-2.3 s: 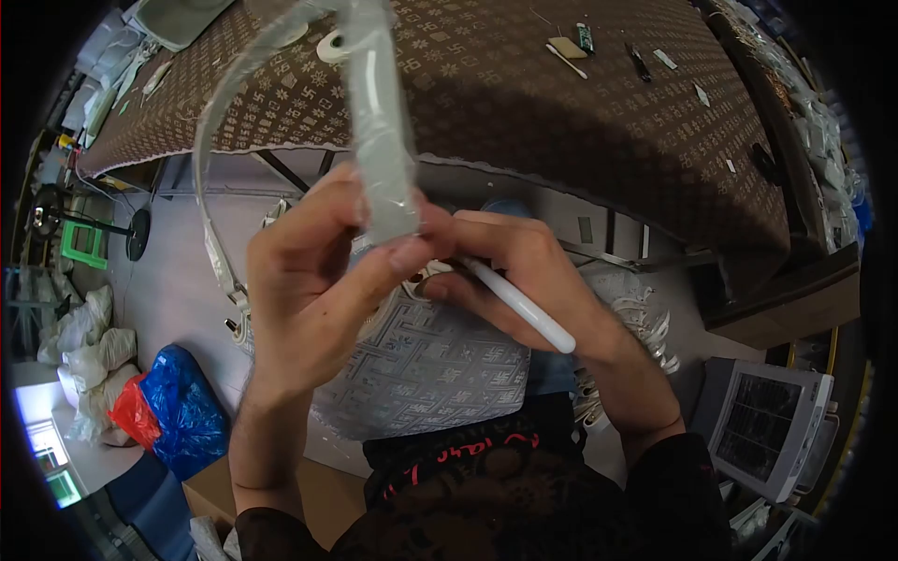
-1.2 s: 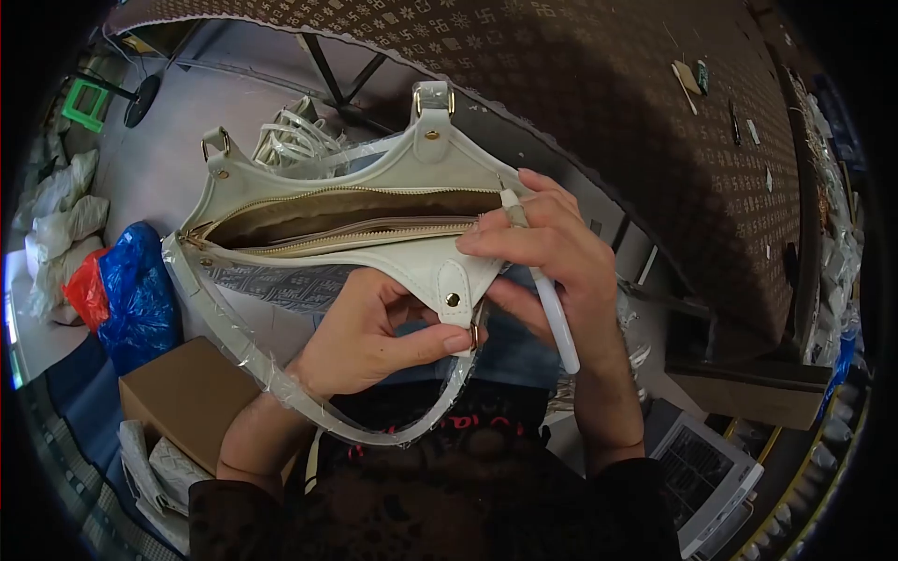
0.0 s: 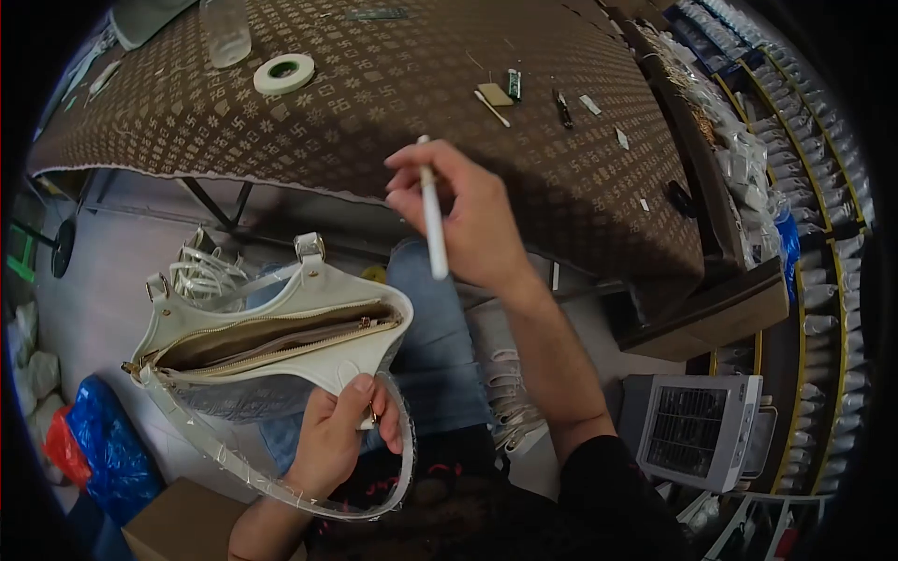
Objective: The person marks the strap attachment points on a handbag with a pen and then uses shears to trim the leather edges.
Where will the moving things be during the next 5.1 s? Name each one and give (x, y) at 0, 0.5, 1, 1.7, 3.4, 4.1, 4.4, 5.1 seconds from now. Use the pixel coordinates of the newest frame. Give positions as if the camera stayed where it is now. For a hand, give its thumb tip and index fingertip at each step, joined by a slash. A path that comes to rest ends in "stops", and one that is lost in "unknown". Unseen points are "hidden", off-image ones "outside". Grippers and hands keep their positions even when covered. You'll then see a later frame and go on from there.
white handbag with plastic-wrapped straps: (274, 344) (274, 333) (274, 327) (283, 326) (282, 335) stops
white marking pen: (431, 208) (547, 131) stops
small black thread shears: (563, 108) (565, 112) (507, 211) (420, 358) (422, 366) (421, 367) (421, 368) (406, 253)
left hand: (364, 370)/(378, 411) (380, 399)/(392, 402) (385, 387)/(398, 383) (390, 382)/(404, 379) (393, 398)/(403, 401) (395, 398)/(402, 400) (396, 398)/(402, 402) (393, 388)/(397, 413)
right hand: (395, 201)/(398, 167) (572, 96)/(574, 85) (509, 195)/(493, 166) (419, 367)/(404, 346) (420, 377)/(405, 355) (419, 375)/(403, 358) (420, 376)/(404, 358) (358, 276)/(375, 264)

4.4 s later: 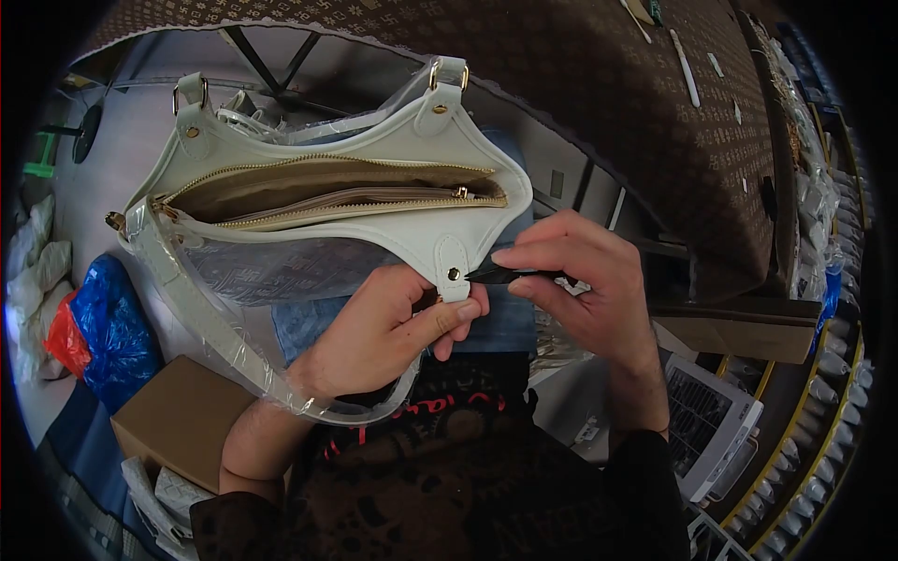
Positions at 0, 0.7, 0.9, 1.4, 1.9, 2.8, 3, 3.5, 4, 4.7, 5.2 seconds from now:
white handbag with plastic-wrapped straps: (334, 194) (341, 196) (340, 205) (337, 252) (339, 257) (338, 258) (335, 257) (333, 261) (336, 263) (332, 257) (332, 256)
small black thread shears: (514, 275) (541, 121) (515, 114) (547, 147) (508, 175) (528, 168) (494, 157) (473, 158) (474, 160) (497, 173) (494, 172)
left hand: (475, 308)/(479, 313) (480, 294)/(469, 327) (424, 359)/(417, 293) (420, 176)/(410, 165) (422, 185)/(418, 168) (428, 190)/(415, 177) (432, 187)/(419, 175) (427, 193)/(414, 181) (428, 200)/(416, 185) (427, 161)/(410, 174) (429, 159)/(414, 175)
right hand: (514, 285)/(504, 255) (474, 129)/(492, 124) (451, 113)/(471, 144) (544, 154)/(515, 143) (499, 194)/(504, 153) (506, 182)/(510, 136) (503, 172)/(494, 130) (495, 167)/(476, 135) (495, 170)/(477, 138) (509, 190)/(498, 154) (509, 188)/(498, 153)

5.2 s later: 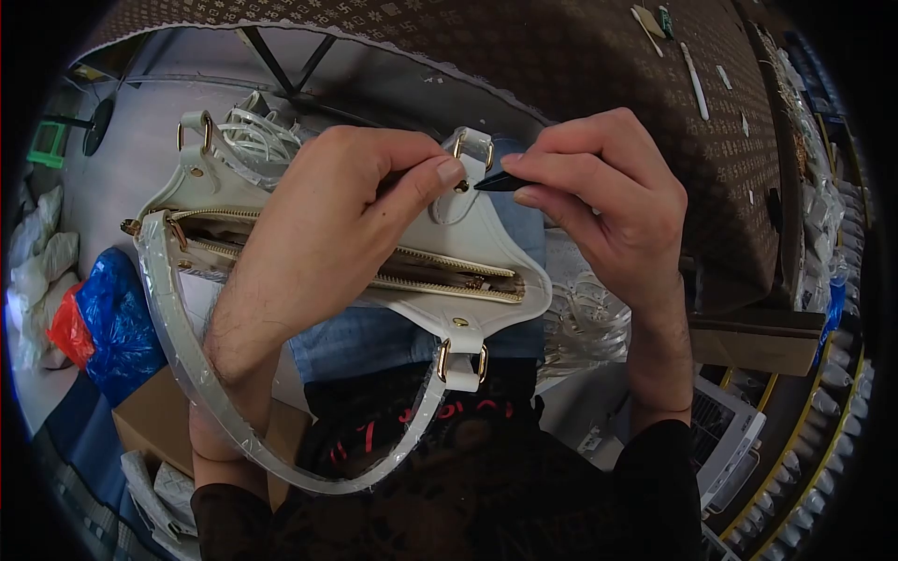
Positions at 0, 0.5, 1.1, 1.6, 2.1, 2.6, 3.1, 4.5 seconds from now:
white handbag with plastic-wrapped straps: (354, 257) (353, 257) (352, 256) (351, 256) (338, 251) (288, 232) (362, 242) (346, 253)
small black thread shears: (514, 181) (510, 181) (512, 182) (511, 181) (583, 148) (511, 181) (545, 152) (394, 174)
right hand: (527, 197)/(518, 163) (524, 195)/(515, 164) (528, 195)/(516, 164) (526, 195)/(519, 165) (544, 175)/(538, 132) (452, 185)/(459, 119) (490, 177)/(479, 110) (398, 190)/(395, 154)

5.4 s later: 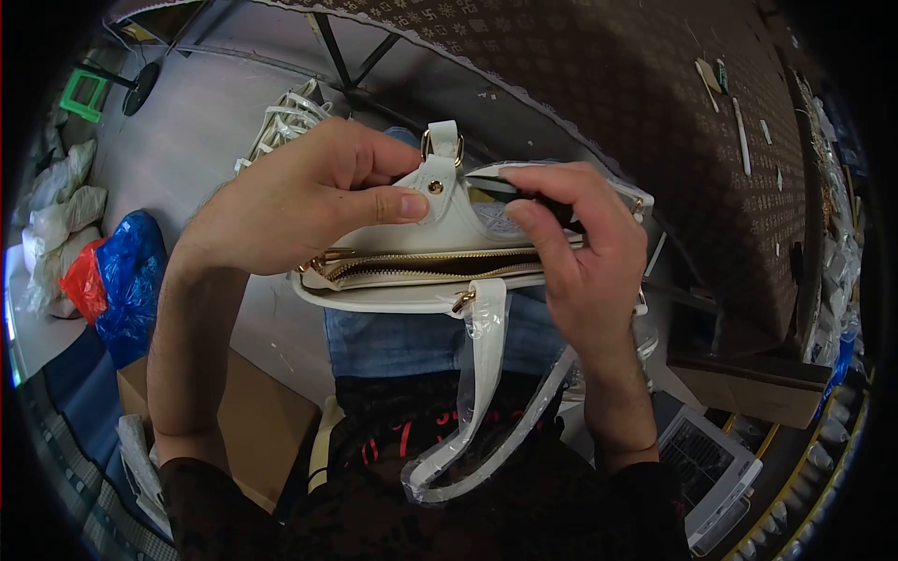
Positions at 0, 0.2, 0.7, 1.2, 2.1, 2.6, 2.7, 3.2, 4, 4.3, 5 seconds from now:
white handbag with plastic-wrapped straps: (442, 261) (440, 259) (437, 264) (447, 278) (445, 280) (447, 280) (446, 280) (479, 214) (495, 170) (493, 172) (479, 173)
small black thread shears: (519, 194) (527, 183) (472, 183) (480, 171) (467, 176) (469, 177) (475, 172) (559, 254) (525, 264) (515, 278) (524, 276)
left hand: (433, 211)/(420, 220) (438, 205)/(423, 215) (433, 206)/(441, 211) (443, 224)/(428, 228) (436, 229)/(434, 226) (439, 230)/(431, 230) (442, 228)/(421, 235) (408, 148)/(399, 141) (483, 297)/(474, 242) (478, 287)/(479, 260) (476, 280)/(485, 277)
right hand: (512, 205)/(514, 171) (513, 202)/(524, 158) (486, 200)/(482, 166) (515, 183)/(488, 147) (505, 182)/(471, 150) (508, 180)/(479, 153) (509, 179)/(484, 152) (513, 271)/(499, 231) (517, 280)/(480, 233) (511, 294)/(478, 241) (506, 288)/(510, 253)

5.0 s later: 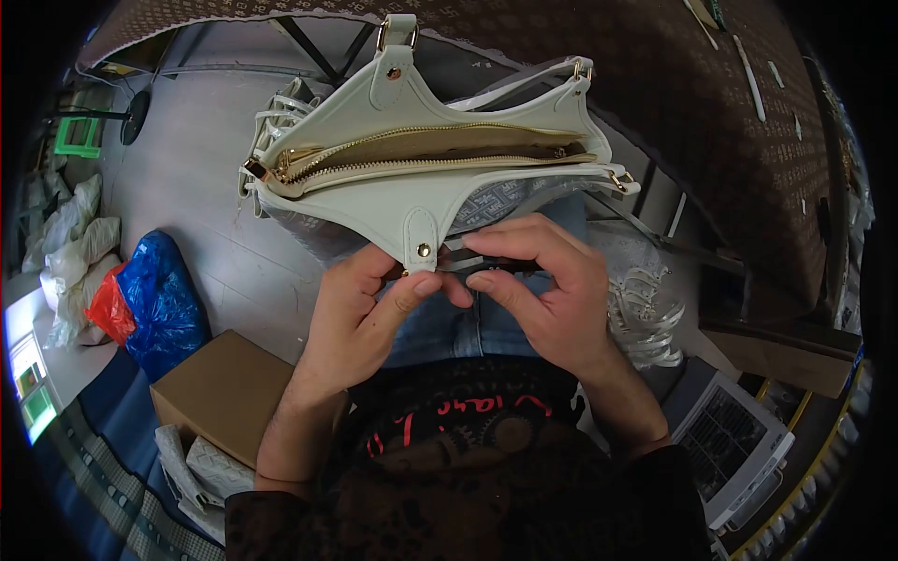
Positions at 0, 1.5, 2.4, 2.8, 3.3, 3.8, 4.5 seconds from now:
small black thread shears: (494, 262) hidden (511, 242) (473, 262) (473, 263) (507, 245) (563, 215)

